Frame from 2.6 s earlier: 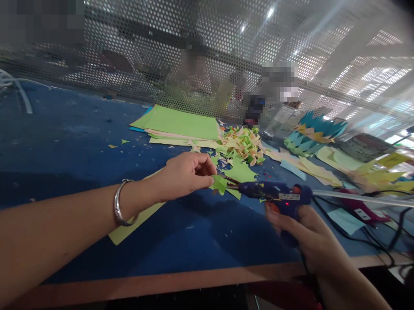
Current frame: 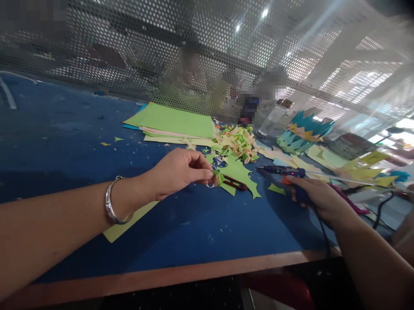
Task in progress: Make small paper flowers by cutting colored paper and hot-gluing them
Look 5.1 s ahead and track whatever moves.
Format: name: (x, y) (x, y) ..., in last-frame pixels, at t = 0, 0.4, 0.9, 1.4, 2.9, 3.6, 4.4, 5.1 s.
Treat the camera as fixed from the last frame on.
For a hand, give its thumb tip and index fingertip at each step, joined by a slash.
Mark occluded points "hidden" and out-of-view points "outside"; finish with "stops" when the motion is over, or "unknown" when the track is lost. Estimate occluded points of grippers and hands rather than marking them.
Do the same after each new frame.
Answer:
small green paper cutout: (217, 178) (217, 177) (217, 173) (199, 161) (218, 200) stops
dark red thread snips: (234, 183) (234, 183) (234, 183) (234, 183) (228, 176) (242, 167) (244, 155) (235, 158)
left hand: (217, 174)/(211, 176) (216, 173)/(209, 175) (216, 170)/(211, 173) (198, 161)/(194, 153) (193, 162)/(200, 149) (195, 155)/(195, 158) (210, 164)/(208, 156) (218, 164)/(216, 153)

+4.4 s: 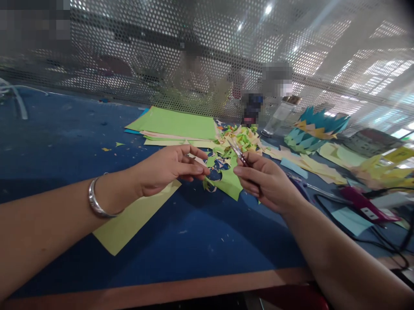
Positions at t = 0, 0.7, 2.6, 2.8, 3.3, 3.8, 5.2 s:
dark red thread snips: (242, 159) (231, 163) (251, 157) (246, 158) (240, 162) (234, 160) (226, 165)
pale yellow rectangular paper sheet: (135, 215) (135, 215) (135, 215) (136, 211) (177, 188) (187, 187) (190, 186)
left hand: (208, 169)/(207, 159) (216, 168)/(215, 156) (176, 180)/(168, 166) (166, 183)/(152, 170) (204, 164)/(202, 167) (210, 166)/(208, 167) (212, 164)/(209, 165)
right hand: (233, 169)/(242, 167) (221, 174)/(234, 175) (238, 162)/(240, 159) (235, 166)/(238, 164) (229, 168)/(232, 171) (238, 156)/(227, 168) (225, 170)/(228, 177)

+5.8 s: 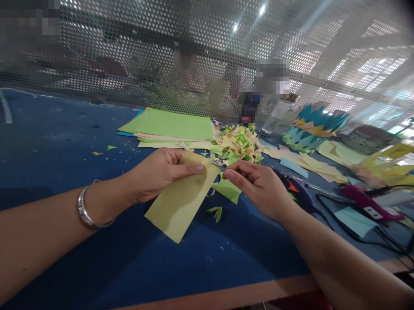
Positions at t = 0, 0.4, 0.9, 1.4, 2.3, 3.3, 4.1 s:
pale yellow rectangular paper sheet: (182, 196) (181, 203) (183, 205) (182, 210) (182, 214) (179, 222) (187, 217)
left hand: (209, 170)/(207, 170) (209, 171)/(209, 173) (211, 173)/(209, 177) (211, 174)/(209, 180) (212, 177)/(210, 186) (214, 184)/(211, 190) (212, 178)/(211, 186)
right hand: (224, 173)/(225, 181) (224, 173)/(225, 182) (224, 174)/(226, 184) (222, 177)/(225, 185) (221, 179)/(224, 187) stops

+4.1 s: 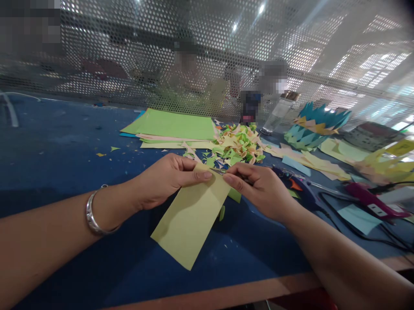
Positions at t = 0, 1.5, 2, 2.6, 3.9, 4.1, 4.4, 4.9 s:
dark red thread snips: (223, 171) (222, 173) (221, 175) (222, 174) (219, 176) (220, 177) (226, 168) (229, 163)
pale yellow rectangular paper sheet: (191, 214) (190, 218) (189, 222) (194, 222) (191, 232) (186, 230) (142, 195) (114, 184)
left hand: (216, 176)/(214, 184) (217, 180)/(214, 187) (217, 182)/(215, 190) (217, 180)/(217, 190) (221, 187)/(217, 196) (219, 189)/(215, 198) (172, 183)/(168, 188) (203, 188)/(199, 185)
right hand: (224, 176)/(229, 187) (222, 180)/(228, 190) (220, 180)/(226, 190) (222, 179)/(230, 190) (220, 183)/(225, 192) (220, 180)/(226, 192) (227, 171)/(231, 180) (227, 169)/(233, 177)

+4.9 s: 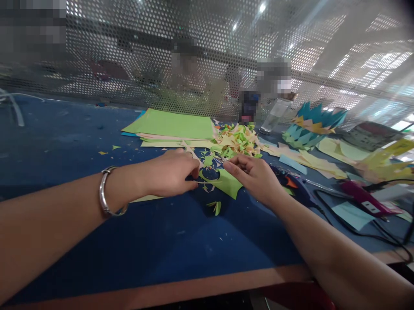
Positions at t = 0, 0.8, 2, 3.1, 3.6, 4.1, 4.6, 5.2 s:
dark red thread snips: (224, 161) (229, 174) hidden hidden hidden hidden hidden hidden
thin pale yellow paper sliver: hidden (215, 150) (210, 156) (211, 162) (213, 163) (213, 166) stops
left hand: (199, 185)/(196, 181) (214, 160)/(210, 164) (212, 154)/(211, 162) (219, 167)/(219, 174) (217, 169)/(217, 175) (216, 171)/(218, 177) (220, 171)/(214, 180) (218, 174)/(216, 181)
right hand: (222, 166)/(228, 174) (228, 177)/(236, 177) (217, 170)/(208, 164) (214, 166)/(215, 165) (212, 166)/(217, 158) (214, 164)/(217, 154) stops

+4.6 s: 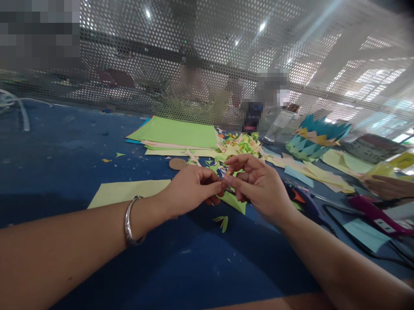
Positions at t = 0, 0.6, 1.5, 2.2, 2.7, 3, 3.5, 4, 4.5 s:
left hand: (231, 185)/(224, 193) (228, 188)/(226, 194) (227, 190)/(226, 197) (228, 183)/(224, 174) (223, 177)/(219, 167) (218, 171)/(213, 159) (214, 167)/(208, 154) (216, 168)/(210, 156) (218, 168)/(212, 157)
right hand: (226, 177)/(227, 166) (227, 177)/(228, 165) (227, 174)/(230, 165) (229, 172)/(231, 167) (250, 165)/(254, 168) (266, 186)/(268, 189) (259, 203)/(258, 204) (228, 177)/(230, 178) (231, 167)/(233, 170)

